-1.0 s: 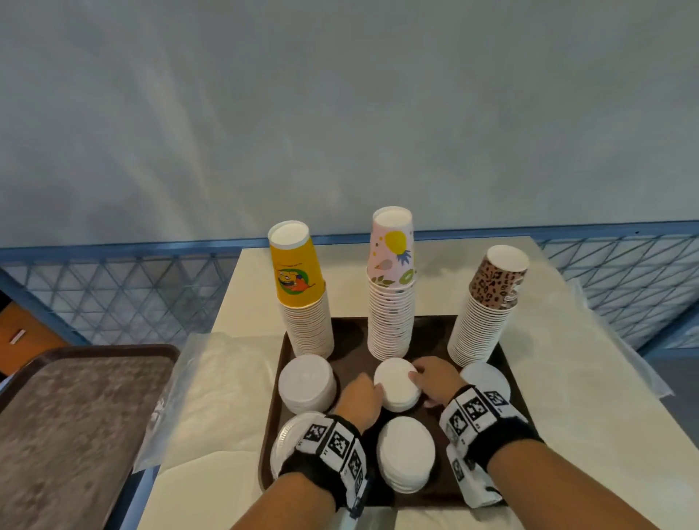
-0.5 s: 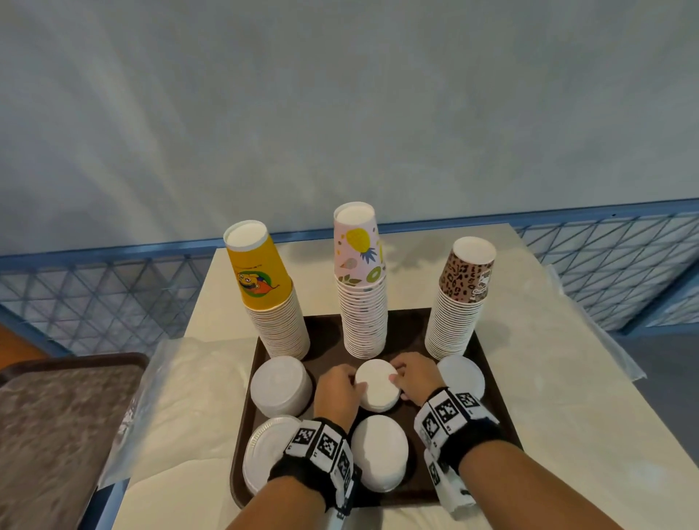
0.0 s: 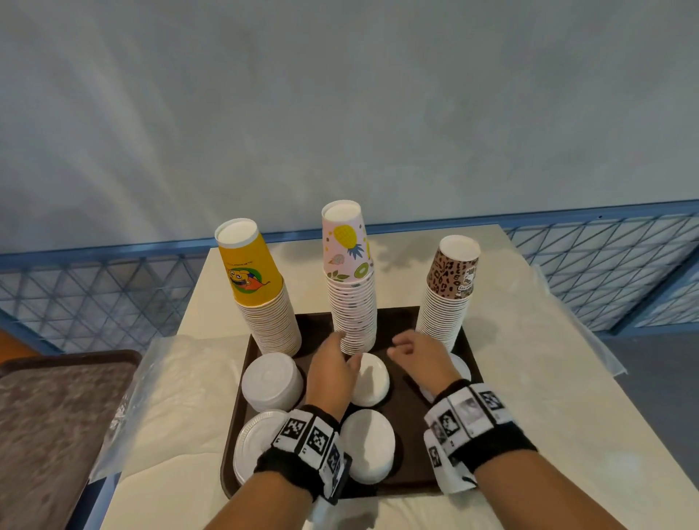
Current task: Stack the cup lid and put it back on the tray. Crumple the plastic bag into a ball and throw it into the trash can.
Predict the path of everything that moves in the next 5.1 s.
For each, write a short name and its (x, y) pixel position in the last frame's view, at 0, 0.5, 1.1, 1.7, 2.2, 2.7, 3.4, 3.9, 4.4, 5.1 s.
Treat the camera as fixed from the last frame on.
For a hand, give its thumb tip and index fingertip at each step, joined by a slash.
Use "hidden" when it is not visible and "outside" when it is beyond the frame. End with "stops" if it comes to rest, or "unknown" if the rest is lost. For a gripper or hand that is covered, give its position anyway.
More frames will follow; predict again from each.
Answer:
stack of translucent cup lids: (459, 369) (447, 378) (451, 374) stops
bunch of clear plastic bags: (546, 344) (546, 344) (546, 344) (546, 344) (546, 344) (525, 357) (598, 459) (558, 520) outside outside
left hand: (359, 349)/(346, 329) (441, 373)/(412, 351) (447, 380)/(423, 362) (451, 420)/(423, 387) (504, 411)/(501, 392) (504, 412)/(490, 407) (582, 395)/(571, 394) (545, 441)/(562, 436) outside/(543, 434) (206, 510)/(210, 508)
right hand: (389, 350)/(392, 341) (427, 340)/(464, 290) (460, 361)/(468, 339) (473, 427)/(468, 406) (505, 371)/(497, 348) (517, 344)/(513, 350) (656, 407)/(651, 397) (580, 527)/outside (612, 517)/outside outside/(324, 503)

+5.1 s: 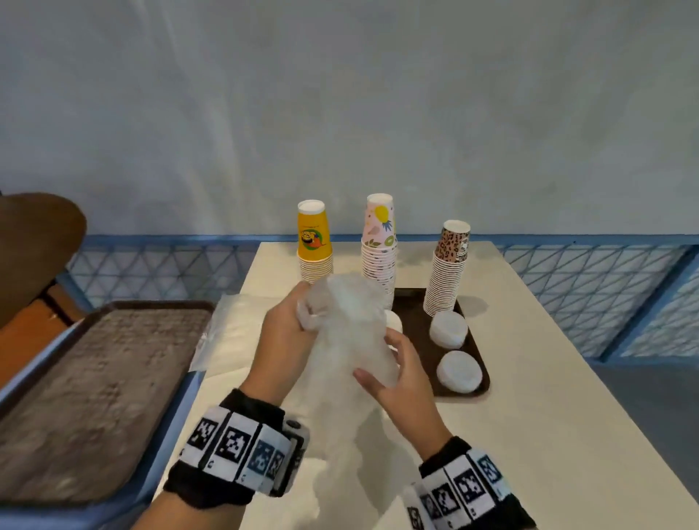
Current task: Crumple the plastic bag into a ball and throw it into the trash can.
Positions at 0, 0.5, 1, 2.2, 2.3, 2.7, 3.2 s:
bunch of clear plastic bags: (344, 355) (177, 411) (165, 426) (176, 360) (169, 348) (117, 300) (111, 293)
clear plastic bag: (232, 333) (232, 333) (232, 333) (232, 333) (232, 333) (232, 333) (240, 300)
left hand: (323, 300)/(324, 302) (168, 340)/(151, 319) (140, 349)/(131, 337) (156, 337)/(149, 319) (138, 339)/(132, 313) (108, 317)/(105, 289) (108, 302)/(107, 281)
right hand: (348, 372)/(371, 334) (292, 460)/(287, 443) (285, 345)/(278, 343) (193, 325)/(177, 310) (215, 303)/(206, 288) (226, 364)/(236, 325) (262, 306)/(260, 310)

